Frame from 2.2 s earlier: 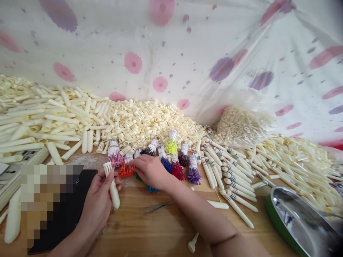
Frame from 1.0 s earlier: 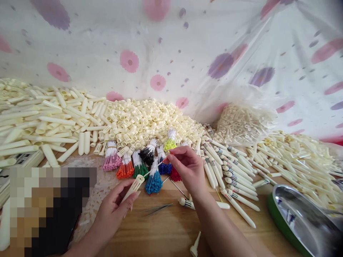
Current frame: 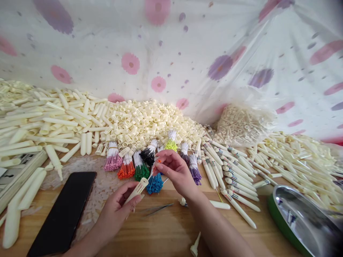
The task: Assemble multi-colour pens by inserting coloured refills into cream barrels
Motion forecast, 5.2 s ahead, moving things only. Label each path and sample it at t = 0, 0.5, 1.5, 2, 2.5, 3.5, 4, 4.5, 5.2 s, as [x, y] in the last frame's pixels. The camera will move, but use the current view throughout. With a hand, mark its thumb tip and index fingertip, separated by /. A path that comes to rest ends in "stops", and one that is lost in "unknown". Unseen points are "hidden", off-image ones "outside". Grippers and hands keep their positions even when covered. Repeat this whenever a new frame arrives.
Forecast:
cream slotted pen barrel: [136, 192] [136, 192] [133, 189] [134, 190] [136, 193] [125, 195] [128, 193] [137, 191] [138, 192]
orange-tipped refill: [153, 170] [151, 172] [139, 179] [139, 181] [140, 187] hidden hidden hidden hidden
green-tipped refill: hidden hidden hidden hidden hidden hidden [137, 185] [160, 167] [157, 169]
left hand: [143, 194]/[142, 185] [142, 194]/[142, 184] [139, 190]/[139, 183] [141, 192]/[140, 185] [142, 196]/[142, 188] [130, 179]/[131, 184] [133, 178]/[135, 179] [142, 190]/[143, 185] [144, 194]/[144, 187]
right hand: [158, 166]/[158, 159] [158, 162]/[158, 163] [141, 175]/[140, 177] [142, 175]/[148, 180] [143, 181]/[146, 190] [140, 178]/[139, 178] [142, 198]/[134, 198] [173, 157]/[173, 155] [163, 163]/[163, 162]

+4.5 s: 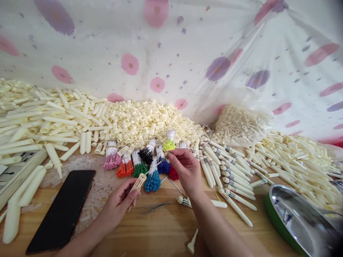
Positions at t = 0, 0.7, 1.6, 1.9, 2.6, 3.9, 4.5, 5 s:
cream slotted pen barrel: [136, 188] [137, 190] [136, 188] [135, 189] [136, 192] [126, 188] [128, 189] [134, 191]
green-tipped refill: [158, 165] [154, 168] [143, 176] [141, 180] [141, 185] hidden hidden hidden
black-tipped refill: hidden hidden hidden hidden hidden hidden [147, 153] [162, 160]
left hand: [140, 188]/[141, 183] [142, 191]/[143, 185] [140, 190]/[141, 184] [140, 191]/[141, 184] [142, 194]/[143, 186] [129, 176]/[132, 176] [131, 177]/[135, 177] [137, 185]/[144, 186]
right hand: [170, 155]/[170, 154] [160, 161]/[160, 161] [147, 172]/[146, 172] [143, 174]/[148, 179] [149, 195]/[141, 188] [144, 158]/[143, 154] [151, 155]/[144, 153] [174, 150]/[177, 151]

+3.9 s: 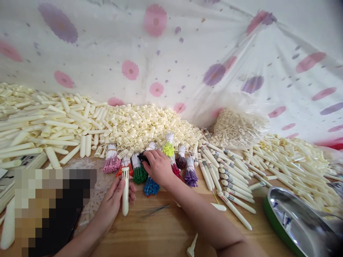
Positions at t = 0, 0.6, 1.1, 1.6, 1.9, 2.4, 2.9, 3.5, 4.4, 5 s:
cream slotted pen barrel: [125, 191] [127, 192] [133, 194] [135, 193] [137, 193] [137, 193] [134, 189] [134, 190] [133, 188] [130, 189]
black-tipped refill: hidden [146, 156] [161, 163] [152, 172] [152, 171] [149, 177] [142, 178] [139, 182] hidden hidden
left hand: [128, 179]/[132, 179] [130, 180]/[134, 180] [137, 188]/[143, 189] unknown
right hand: [143, 161]/[142, 156] [150, 158]/[144, 156] [173, 152]/[175, 153] [160, 163]/[162, 163] [159, 164]/[160, 163] [154, 169]/[156, 167] [146, 171]/[148, 177] [142, 177]/[144, 179] [149, 173]/[148, 177] [147, 191]/[145, 191]

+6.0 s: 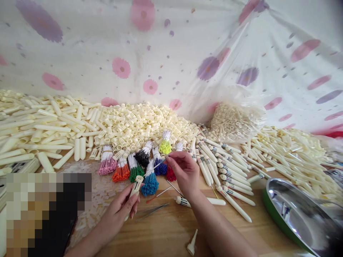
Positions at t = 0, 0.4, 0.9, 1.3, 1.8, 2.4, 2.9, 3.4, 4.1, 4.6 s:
light-blue-tipped refill: [156, 166] [154, 175] [152, 177] [151, 177] [148, 178] [143, 184] [142, 187] [144, 191] hidden hidden
left hand: [139, 192]/[144, 189] [140, 197]/[144, 189] [141, 199]/[147, 193] [141, 200]/[146, 192] [140, 198]/[145, 189] [140, 198]/[145, 188] [140, 198]/[144, 187] [143, 201]/[147, 192] [143, 198]/[144, 185] [139, 192]/[141, 186]
right hand: [168, 158]/[170, 156] [164, 160]/[167, 160] [159, 163]/[163, 163] [156, 169]/[159, 168] [152, 172]/[153, 174] [145, 179]/[144, 179] [141, 182]/[145, 188] [144, 182]/[151, 195] [149, 177]/[153, 187] [158, 170]/[154, 164]

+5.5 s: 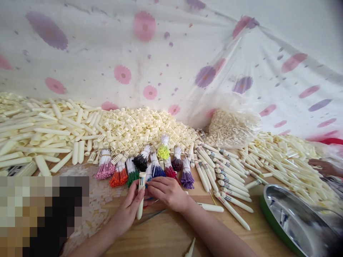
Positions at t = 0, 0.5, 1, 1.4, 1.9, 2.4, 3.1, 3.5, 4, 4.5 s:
cream slotted pen barrel: [141, 196] [140, 193] [144, 196] [144, 197] [144, 201] [143, 198] [143, 197] [143, 198] [144, 199] [142, 203]
dark-blue-tipped refill: [151, 178] [163, 169] [159, 176] [158, 176] [158, 177] [152, 182] [151, 184] [150, 186] [150, 189] [150, 191]
left hand: [147, 187]/[147, 180] [145, 194]/[148, 193] [148, 196]/[152, 199] [147, 198]/[151, 204] [147, 199]/[151, 208] [147, 197]/[152, 201] [146, 197]/[153, 196] [146, 198]/[154, 194] [149, 199]/[154, 205] [145, 200]/[152, 195]
right hand: [151, 195]/[146, 194] [179, 155]/[180, 155] [167, 163]/[168, 162] [165, 163]/[167, 162] [163, 164]/[166, 163] [154, 175]/[156, 173] [155, 177]/[154, 182] [150, 184]/[153, 188] [153, 193]/[151, 192] [155, 195]/[151, 193]

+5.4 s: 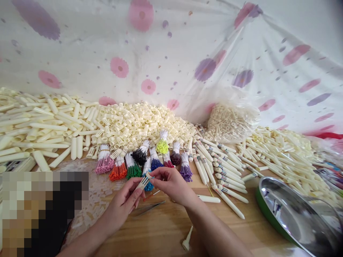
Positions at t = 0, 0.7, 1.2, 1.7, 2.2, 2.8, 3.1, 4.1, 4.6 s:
cream slotted pen barrel: [139, 188] [138, 187] [139, 189] [141, 190] [139, 189] [140, 193] [139, 190] [131, 180] [132, 190]
metal tweezers: [152, 206] [152, 206] [152, 206] [152, 206] [152, 206] [152, 206] [152, 206] [152, 206] [160, 188]
left hand: [143, 187]/[147, 181] [142, 185]/[144, 181] [144, 186]/[145, 184] [146, 187]/[147, 186] [144, 186]/[147, 184] [145, 186]/[148, 186] [144, 185]/[147, 183] [133, 183]/[135, 176] [135, 192]/[136, 188]
right hand: [148, 180]/[146, 180] [147, 180]/[148, 178] [151, 184]/[148, 181] [153, 184]/[149, 181] [147, 179]/[149, 178] [151, 184]/[151, 182] [151, 185]/[149, 180] [153, 215]/[152, 202] [160, 190]/[157, 188]

